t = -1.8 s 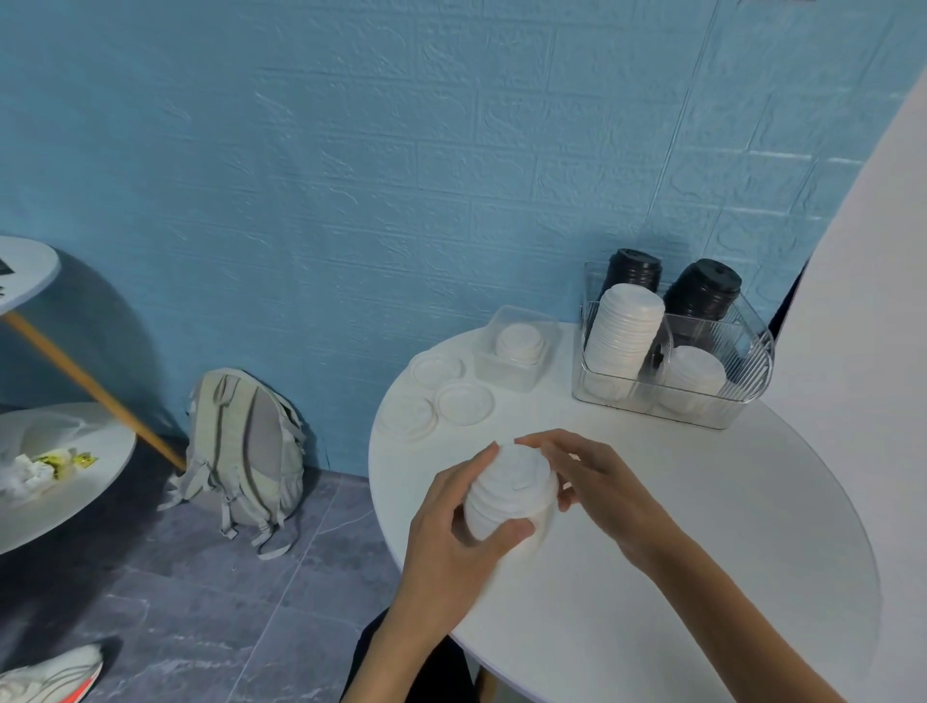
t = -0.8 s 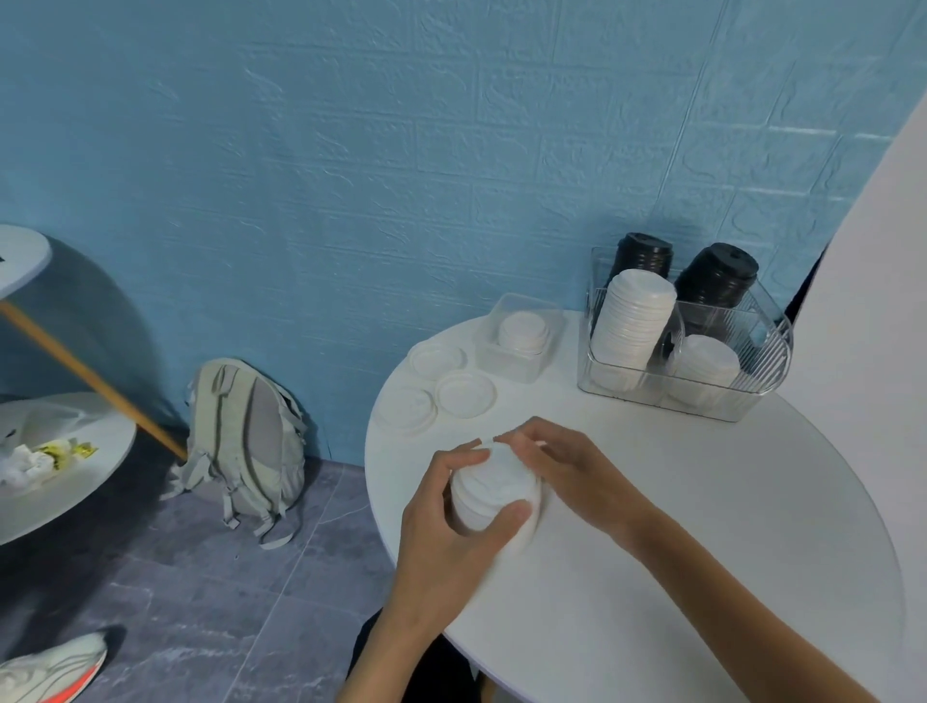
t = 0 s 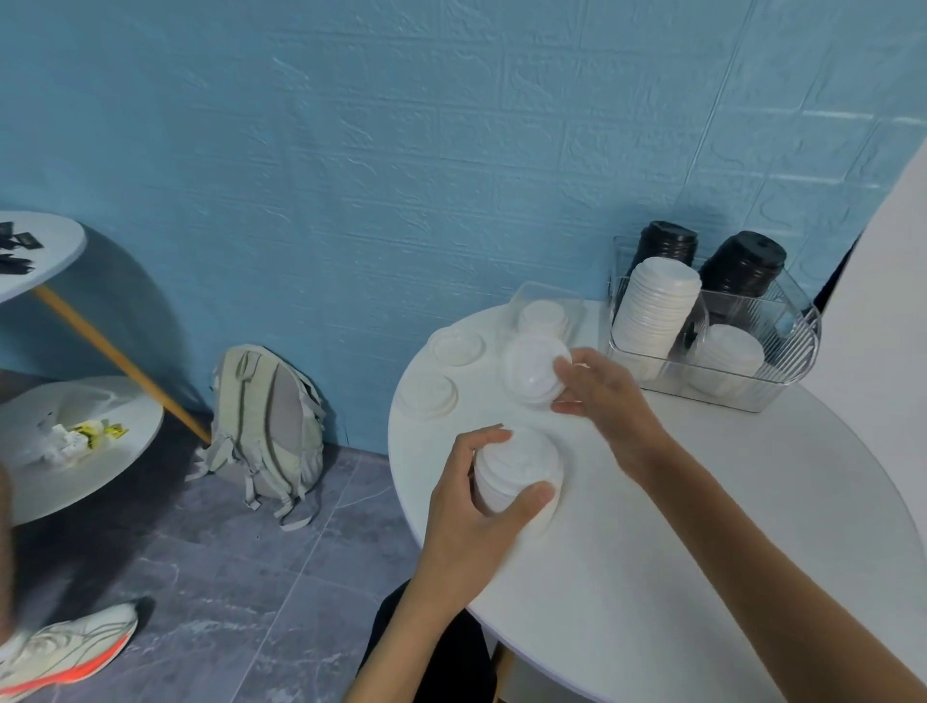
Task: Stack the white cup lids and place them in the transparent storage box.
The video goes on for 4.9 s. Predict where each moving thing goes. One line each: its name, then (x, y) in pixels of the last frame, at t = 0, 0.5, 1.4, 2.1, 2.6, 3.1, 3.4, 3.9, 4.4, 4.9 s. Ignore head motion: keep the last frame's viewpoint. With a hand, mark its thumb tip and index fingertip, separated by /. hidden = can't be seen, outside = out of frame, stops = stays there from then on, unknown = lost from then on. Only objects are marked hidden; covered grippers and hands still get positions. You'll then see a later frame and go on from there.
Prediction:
white cup lid: (535, 368) (525, 441) (516, 453) hidden hidden hidden hidden hidden hidden hidden
white cup lid: (427, 393) (427, 393) (427, 393) (432, 392) (469, 391) (509, 426) (514, 437) (512, 445) (511, 443) hidden
left hand: (550, 492)/(512, 437) (551, 500)/(505, 416) (544, 487)/(512, 422) (530, 484)/(506, 437) (529, 483)/(505, 433) (543, 494)/(477, 412) (541, 496)/(492, 418) (496, 459)/(491, 420) (492, 460)/(498, 428) (522, 475)/(502, 434)
right hand: (553, 364)/(552, 372) (530, 419)/(518, 417) (524, 432)/(508, 431) (415, 419)/(409, 376) (462, 411)/(453, 381) (512, 466)/(497, 423) (516, 473)/(492, 435) (510, 480)/(493, 435) (512, 469)/(495, 413) (438, 361)/(443, 325)

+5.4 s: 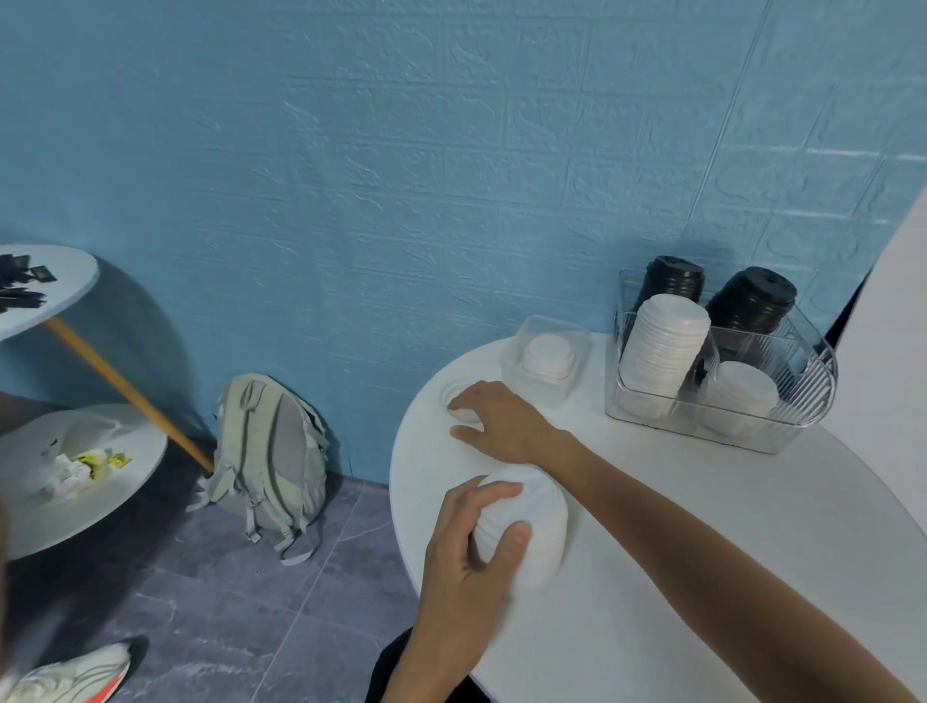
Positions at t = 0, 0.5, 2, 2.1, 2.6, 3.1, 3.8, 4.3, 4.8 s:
tall stack of white cup lids: (521, 523) (526, 521) (542, 526) (542, 523) (540, 520) (539, 519) (541, 523) (548, 537) (556, 524)
white cup lid: (463, 400) (559, 434) hidden hidden hidden hidden hidden hidden hidden
short stack of white cup lids: (547, 357) (547, 357) (547, 357) (547, 357) (538, 355) (536, 357) (579, 368) (575, 491) (561, 497)
left hand: (527, 525)/(523, 490) (554, 550)/(528, 492) (552, 536)/(525, 479) (556, 538)/(525, 479) (554, 542)/(524, 483) (551, 538)/(521, 483) (553, 548)/(524, 479) (578, 551)/(520, 448) (554, 510)/(538, 451)
right hand: (454, 426)/(450, 403) (553, 436)/(566, 396) (536, 367)/(538, 352) (531, 343)/(537, 321) (533, 364)/(545, 338) (519, 368)/(553, 329) (541, 407)/(576, 336) (547, 541)/(556, 436) (540, 548)/(553, 455)

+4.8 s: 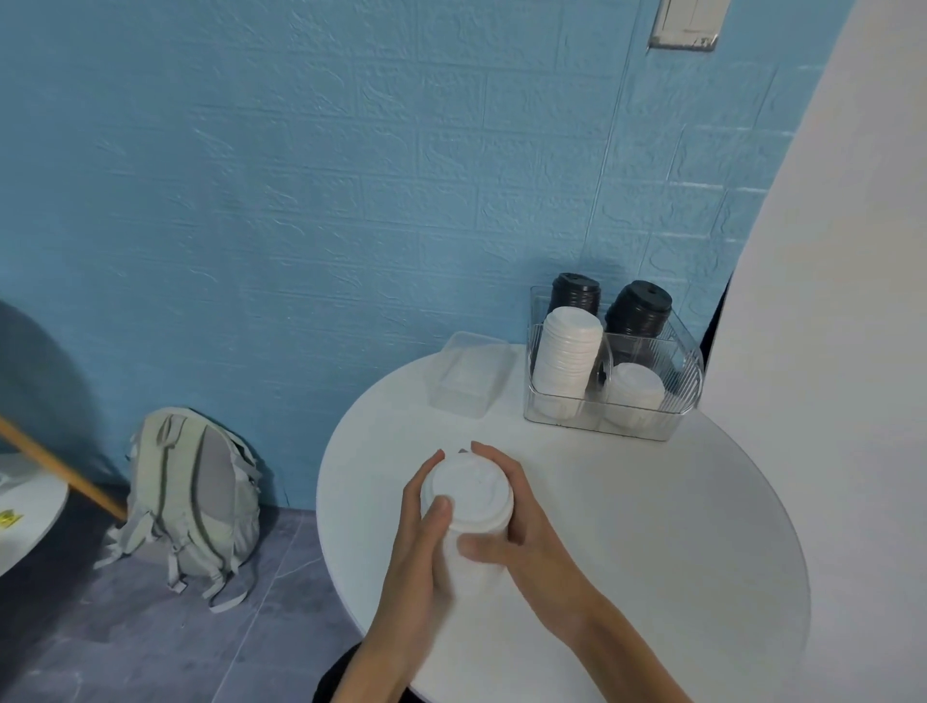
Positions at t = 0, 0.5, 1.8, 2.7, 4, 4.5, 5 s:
tall stack of white cup lids: (468, 519) (472, 516) (565, 378) (670, 283) (652, 357) (645, 366) (644, 371)
left hand: (463, 505)/(452, 455) (460, 506)/(456, 462) (569, 326)/(562, 303) (679, 199)/(683, 196) (662, 291)/(649, 298) (655, 314)/(643, 311) (647, 319)/(635, 305)
right hand: (453, 542)/(465, 457) (496, 494)/(479, 468) (611, 311)/(597, 313) (723, 194)/(708, 218) (691, 289)/(681, 295) (690, 297)/(672, 305) (677, 309)/(673, 310)

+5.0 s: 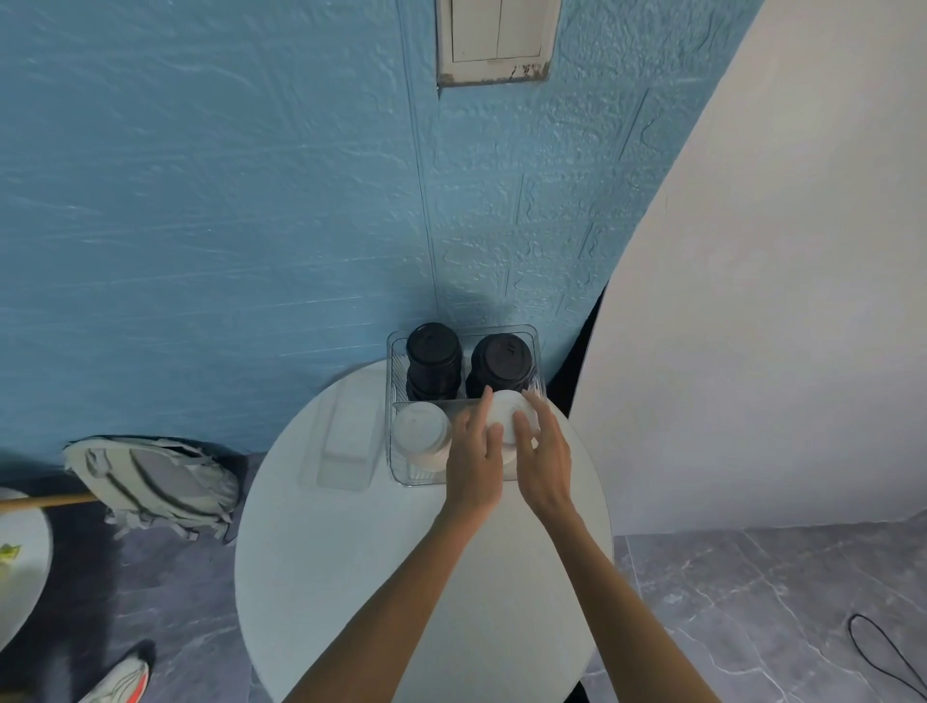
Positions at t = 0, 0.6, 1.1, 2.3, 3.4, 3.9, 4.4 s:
left hand: (494, 421)/(487, 388) (495, 417)/(489, 388) (498, 420)/(489, 387) (418, 571)/(416, 526) outside (638, 666)/(643, 646) (597, 606)/(602, 587)
right hand: (521, 413)/(524, 392) (519, 418)/(524, 389) (519, 422)/(526, 392) (438, 580)/(445, 537) outside outside/(678, 684) (629, 626)/(637, 606)

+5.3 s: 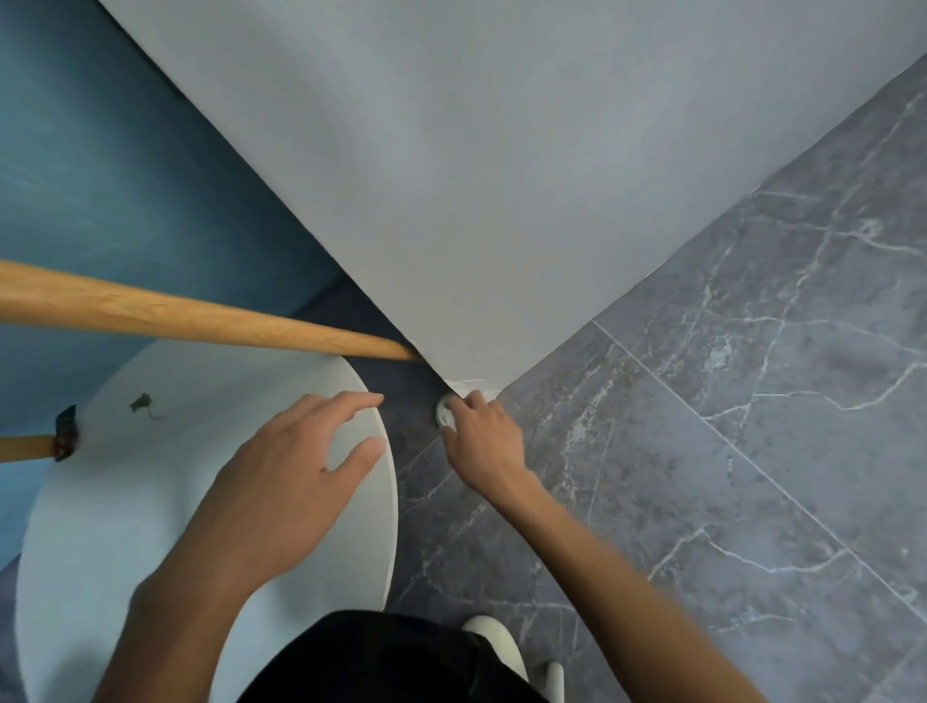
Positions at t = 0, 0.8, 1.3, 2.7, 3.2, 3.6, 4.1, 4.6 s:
white cup lid: (449, 413) (472, 427) (461, 461) hidden hidden hidden hidden hidden
left hand: (382, 431)/(387, 392) (389, 465)/(401, 432) (378, 470)/(386, 436) unknown
right hand: (452, 425)/(455, 408) (454, 456)/(447, 424) (471, 482)/(463, 447) unknown

